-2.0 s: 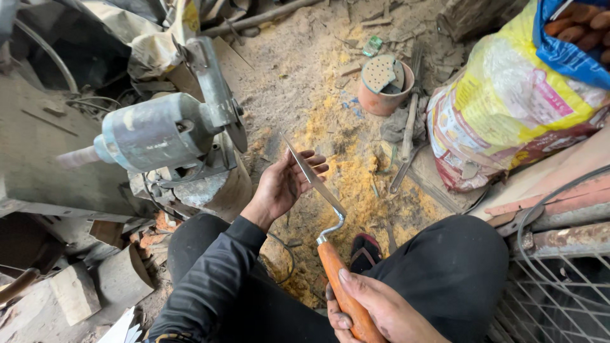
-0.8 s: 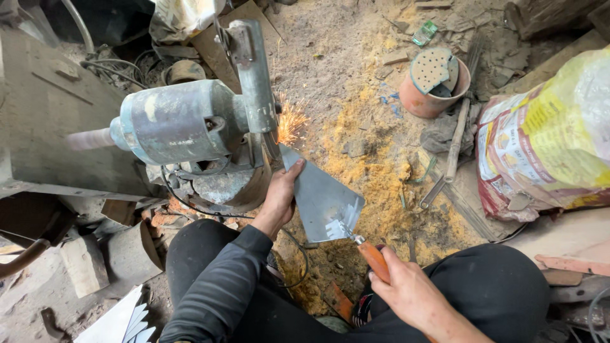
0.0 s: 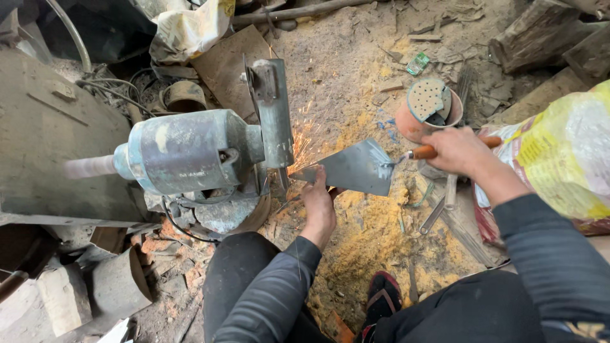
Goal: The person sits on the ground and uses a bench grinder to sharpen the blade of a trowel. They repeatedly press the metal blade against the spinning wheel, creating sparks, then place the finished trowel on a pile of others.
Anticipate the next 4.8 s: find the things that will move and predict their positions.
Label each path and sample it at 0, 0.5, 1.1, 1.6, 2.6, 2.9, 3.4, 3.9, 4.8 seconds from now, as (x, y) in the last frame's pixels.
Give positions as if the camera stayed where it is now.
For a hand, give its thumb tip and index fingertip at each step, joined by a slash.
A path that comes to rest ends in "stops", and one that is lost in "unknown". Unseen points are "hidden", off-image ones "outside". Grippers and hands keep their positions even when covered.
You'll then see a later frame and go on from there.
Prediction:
steel trowel with reddish-orange wooden handle: (391, 164) (349, 119) (321, 110) (368, 146) (345, 266) (357, 263) (397, 198) (368, 129) (326, 117)
left hand: (320, 168)/(329, 171) (306, 156)/(315, 154) (300, 155)/(307, 150) (313, 163)/(322, 167) (306, 193)/(310, 204) (305, 193)/(311, 200) (321, 183)/(333, 193) (315, 163)/(327, 164) (313, 164)/(312, 159)
right hand: (427, 160)/(427, 152) (369, 97)/(367, 85) (335, 78)/(328, 71) (401, 132)/(397, 130) (366, 313)/(378, 296) (381, 300)/(391, 283) (441, 209)/(433, 184) (401, 112)/(397, 105) (331, 86)/(324, 82)

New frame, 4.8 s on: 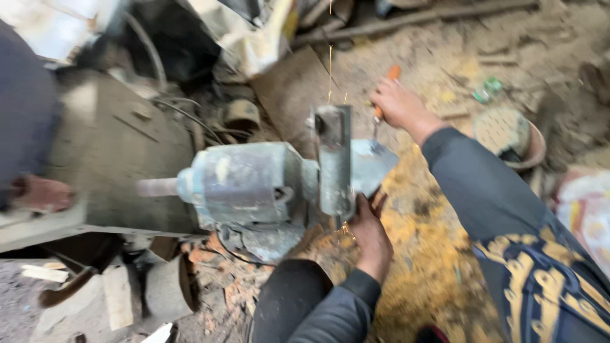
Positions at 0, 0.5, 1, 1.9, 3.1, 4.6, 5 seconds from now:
steel trowel with reddish-orange wooden handle: (375, 143) (421, 182) (367, 227) (343, 211) (346, 209) (392, 263) outside
left hand: (359, 196)/(358, 188) (393, 246)/(420, 241) (377, 301)/(354, 278) (349, 277)/(330, 257) (350, 273)/(334, 256) outside/(348, 304) outside
right hand: (381, 108)/(375, 103) (437, 144)/(443, 130) (417, 187)/(416, 158) (367, 155)/(359, 146) (370, 153)/(364, 143) (427, 184)/(401, 180) outside

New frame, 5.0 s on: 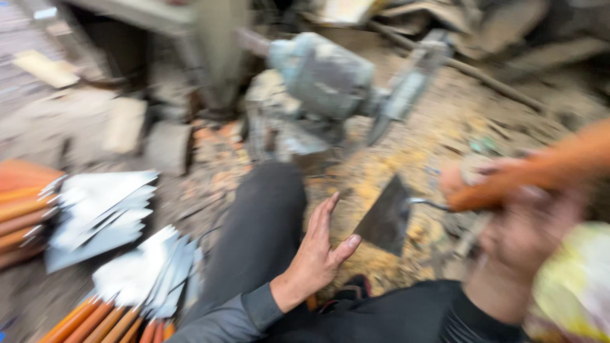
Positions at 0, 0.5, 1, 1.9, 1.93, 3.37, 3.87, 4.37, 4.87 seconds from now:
steel trowel with reddish-orange wooden handle: (416, 201) (161, 210) (135, 257) (132, 270) (132, 270) hidden hidden hidden hidden
steel trowel with yellow-orange wooden handle: hidden hidden hidden (86, 286) (86, 285) (347, 132) (362, 189) (346, 175) (348, 173)
left hand: (357, 241)/(337, 198) (164, 226)/(192, 232) (113, 284)/(109, 276) (123, 293)/(110, 268) (130, 292)/(112, 267) (318, 152)/(320, 131) (334, 202)/(329, 194) (318, 183)/(317, 179) (325, 186)/(319, 177)
right hand: (510, 195)/(516, 169) (183, 273)/(146, 280) (199, 285)/(163, 277) (215, 286)/(188, 267) (214, 287)/(188, 267) unknown

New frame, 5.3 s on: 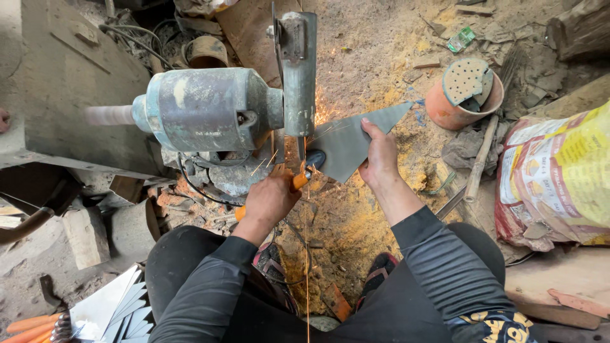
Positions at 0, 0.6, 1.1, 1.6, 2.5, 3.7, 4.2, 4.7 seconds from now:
steel trowel with yellow-orange wooden handle: (315, 161) (319, 189) (310, 154) (309, 155) (312, 160) (310, 155) (305, 150) (305, 153)
left hand: (299, 191)/(289, 186) (306, 217)/(296, 212) (322, 186)/(312, 180) (324, 188)/(316, 189) (311, 193)/(297, 189) (317, 189)/(302, 178) (323, 181)/(307, 177) (316, 188)/(300, 181)
right hand: (366, 120)/(361, 121) (378, 141)/(373, 132) (360, 77)/(349, 72) (351, 75)/(347, 76) (383, 92)/(365, 92) (378, 79)/(365, 88) (348, 60)/(339, 73) (378, 70)/(360, 85)

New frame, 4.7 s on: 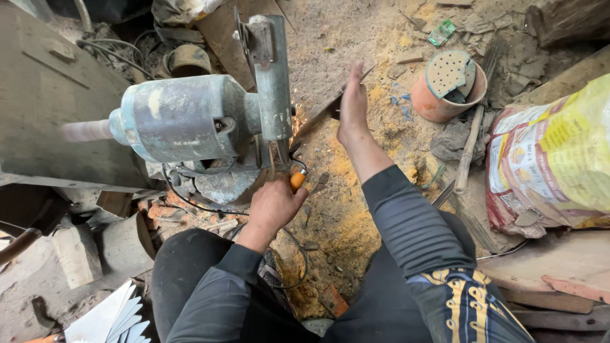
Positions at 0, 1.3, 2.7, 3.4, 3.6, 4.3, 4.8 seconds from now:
steel trowel with yellow-orange wooden handle: (293, 155) (300, 162) (328, 153) (324, 153) (328, 175) (349, 291) (381, 295)
left hand: (305, 189)/(290, 183) (291, 196)/(280, 188) (358, 179)/(355, 190) (353, 181)/(351, 192) (358, 201)/(357, 214) (400, 323)/(403, 336) (451, 331)/outside
right hand: (359, 69)/(344, 85) (384, 104)/(373, 108) (316, 94)/(322, 99) (309, 96)/(311, 98) (312, 117)/(317, 116) (326, 211)/(325, 209) (353, 215)/(337, 222)

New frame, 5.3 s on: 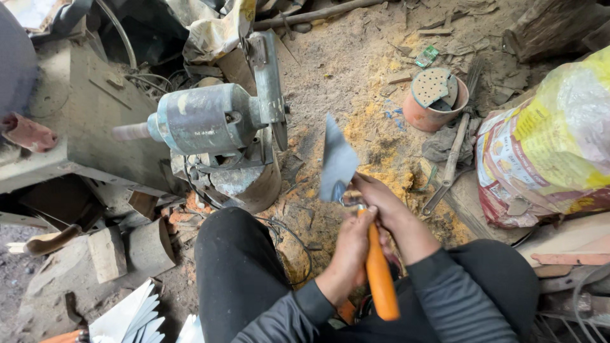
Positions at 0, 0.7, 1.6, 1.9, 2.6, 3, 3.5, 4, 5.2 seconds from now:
steel trowel with yellow-orange wooden handle: (341, 195) (323, 141) (324, 150) (327, 170) (375, 244) (390, 234) (357, 242) (348, 210) (358, 94)
left hand: (371, 206)/(377, 220) (336, 145)/(336, 156) (337, 154)/(337, 164) (342, 176)/(342, 184) (366, 267)/(373, 263) (317, 174)/(330, 179) (333, 165)/(337, 173) (311, 147)/(316, 155) (312, 125)/(322, 125)
right hand: (351, 174)/(340, 176) (332, 177)/(335, 184) (335, 190)/(347, 198) (339, 213)/(350, 218) (378, 304)/(367, 319) (397, 299)/(374, 327) (363, 299)/(368, 297) (366, 255)/(371, 243) (384, 77)/(382, 66)

